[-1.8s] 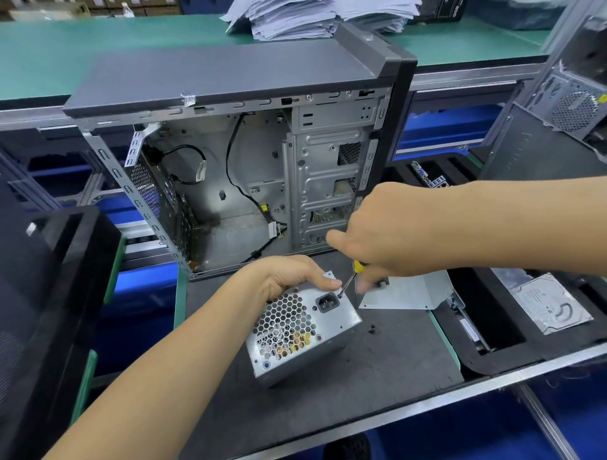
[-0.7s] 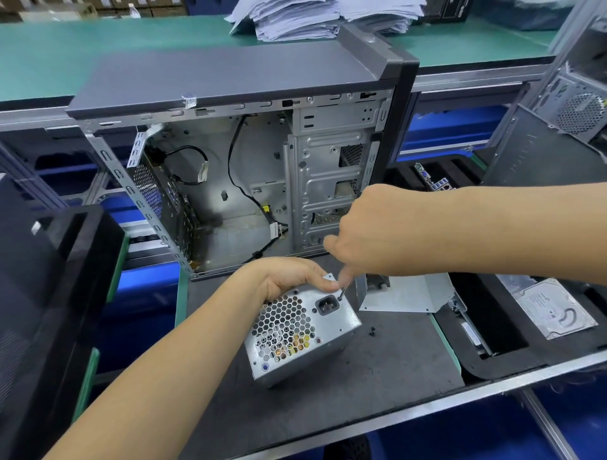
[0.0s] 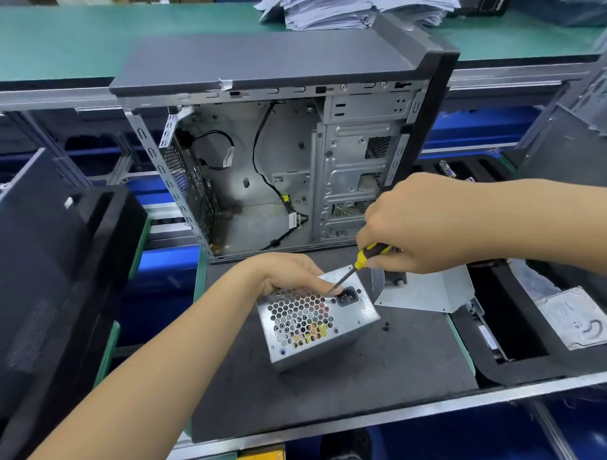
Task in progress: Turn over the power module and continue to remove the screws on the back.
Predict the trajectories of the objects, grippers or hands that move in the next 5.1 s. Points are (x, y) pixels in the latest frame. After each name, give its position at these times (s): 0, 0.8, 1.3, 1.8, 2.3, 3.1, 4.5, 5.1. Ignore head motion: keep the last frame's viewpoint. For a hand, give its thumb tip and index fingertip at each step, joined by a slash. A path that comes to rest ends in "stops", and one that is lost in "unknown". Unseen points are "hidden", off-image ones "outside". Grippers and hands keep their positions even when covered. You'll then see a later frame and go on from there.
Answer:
yellow and black screwdriver: (364, 257) (363, 258) (365, 259) (358, 260) (334, 274) hidden (350, 263) (350, 263)
left hand: (342, 293)/(324, 302) (327, 299)/(329, 304) (323, 303)/(328, 305) (324, 306)/(329, 306) (327, 294)/(329, 293) (318, 294)/(326, 294) (326, 292)/(329, 298) (326, 292)/(330, 299)
right hand: (356, 257)/(379, 247) (354, 259)/(365, 250) (355, 262)/(369, 250) (352, 258)/(379, 246) (345, 228)/(350, 240) (373, 241)/(383, 256) (333, 257)/(345, 240) (350, 259)/(363, 244)

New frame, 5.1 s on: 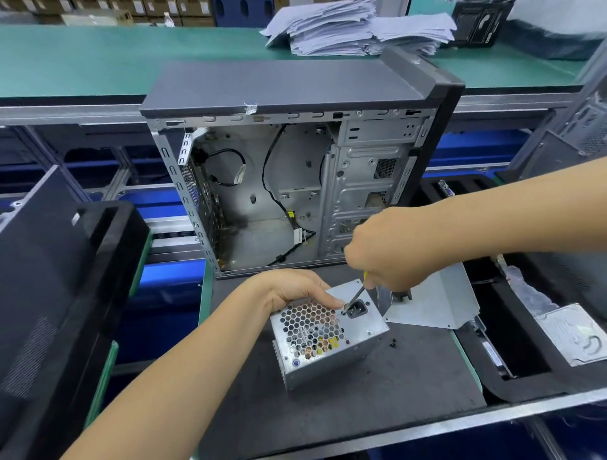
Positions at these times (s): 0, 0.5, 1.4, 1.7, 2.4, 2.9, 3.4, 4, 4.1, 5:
yellow and black screwdriver: (366, 279) (357, 286) (353, 283) (354, 288) (358, 286) (361, 285) (353, 295) (357, 293) stops
right hand: (365, 275)/(379, 261) (371, 265)/(373, 252) (362, 256)/(361, 263) (357, 269)/(362, 257) (368, 252)/(368, 254) (376, 252)/(362, 251) (362, 260)/(344, 260) (377, 262)/(364, 263) (372, 256)/(382, 265) (356, 279)/(353, 258)

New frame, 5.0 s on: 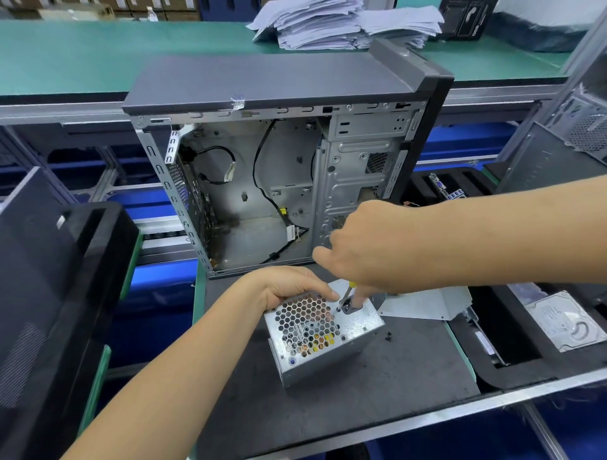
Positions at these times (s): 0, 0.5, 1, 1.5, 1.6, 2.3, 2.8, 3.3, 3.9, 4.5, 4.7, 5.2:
yellow and black screwdriver: (351, 285) (349, 277) (349, 282) (357, 277) (357, 275) (363, 281) (425, 228) (399, 246) (389, 180) (302, 228) (306, 251) (309, 259)
small black cooling fan: hidden (395, 283) (395, 283) (395, 283) (395, 283) (395, 283) (395, 283) (396, 270) (357, 239) (294, 280) (293, 292) (301, 314)
left hand: (332, 302)/(335, 305) (332, 302)/(333, 311) (330, 307)/(336, 308) (331, 315)/(336, 315) (331, 314)/(336, 315) (328, 312)/(334, 303) (393, 263)/(387, 256) (383, 240)/(371, 239) (314, 174)/(331, 181) (276, 265)/(279, 265) (280, 279)/(288, 291) (288, 322)/(288, 295)
right hand: (350, 275)/(346, 254) (354, 249)/(332, 243) (338, 251)/(360, 249) (337, 256)/(364, 240) (352, 271)/(339, 243) (349, 245)/(370, 250) (431, 234)/(450, 223) (394, 259)/(382, 240) (368, 200)/(366, 208) (293, 252)/(290, 253) (298, 276)/(291, 279) (300, 283)/(298, 290)

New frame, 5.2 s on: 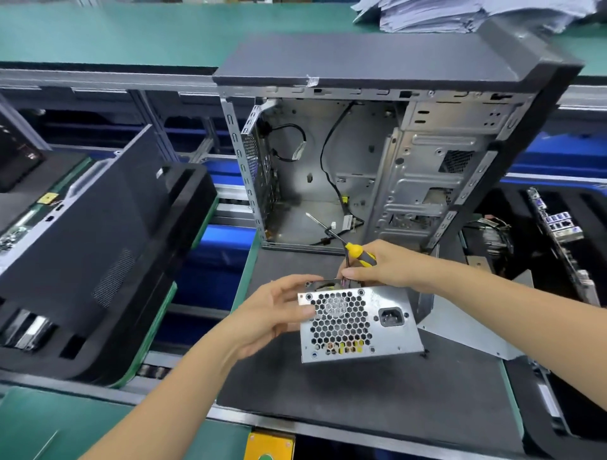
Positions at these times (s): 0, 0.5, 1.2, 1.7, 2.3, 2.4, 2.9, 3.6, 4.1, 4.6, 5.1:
silver power supply unit: (358, 325) (356, 321) (344, 320) (344, 325) (348, 324) (348, 324) (338, 329) (338, 333) (336, 330) (346, 327) (345, 327)
yellow and black screwdriver: (354, 250) (400, 251) (419, 338) (413, 336) (444, 289) (409, 265) (304, 277) (300, 302) (303, 286) (305, 267) (302, 268)
small black cooling fan: (334, 302) (336, 313) (326, 312) (323, 318) (327, 316) (327, 316) (326, 316) (324, 325) (323, 319) stops
left hand: (317, 304)/(325, 280) (310, 298)/(321, 292) (306, 295)/(314, 294) (294, 295)/(306, 298) (293, 292)/(306, 294) (293, 292)/(305, 294) (294, 292)/(299, 291) (296, 291)/(302, 293) (295, 298)/(302, 295) (298, 294)/(308, 294) (298, 294)/(308, 294)
right hand: (339, 271)/(336, 278) (394, 266)/(391, 275) (402, 341)/(408, 344) (412, 347)/(400, 331) (422, 298)/(423, 301) (386, 276)/(387, 278) (293, 285)/(301, 285) (312, 310)/(305, 296) (302, 296)/(305, 291) (299, 287)/(293, 286) (294, 286)/(290, 282)

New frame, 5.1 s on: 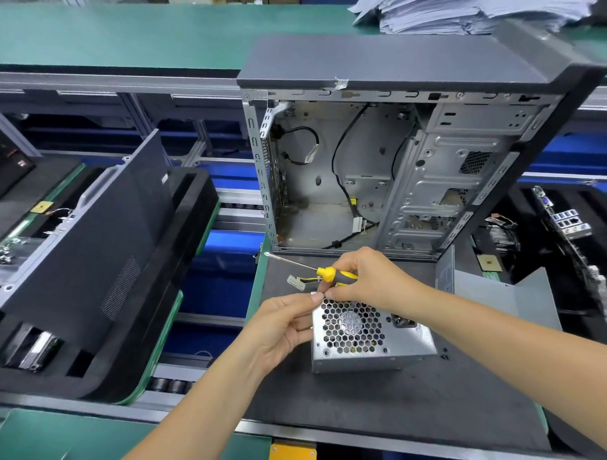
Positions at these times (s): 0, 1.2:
yellow and black screwdriver: (327, 274) (353, 267)
right hand: (320, 293)/(316, 288) (352, 262)/(367, 254)

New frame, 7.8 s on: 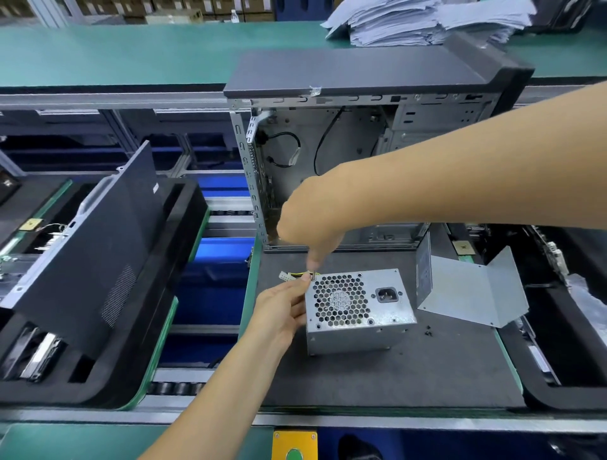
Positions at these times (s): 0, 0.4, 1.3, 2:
yellow and black screwdriver: hidden (362, 224) (414, 313) (366, 270)
left hand: (312, 278)/(318, 281) (317, 282)/(321, 283) (354, 277)/(361, 281) (354, 276)/(360, 276)

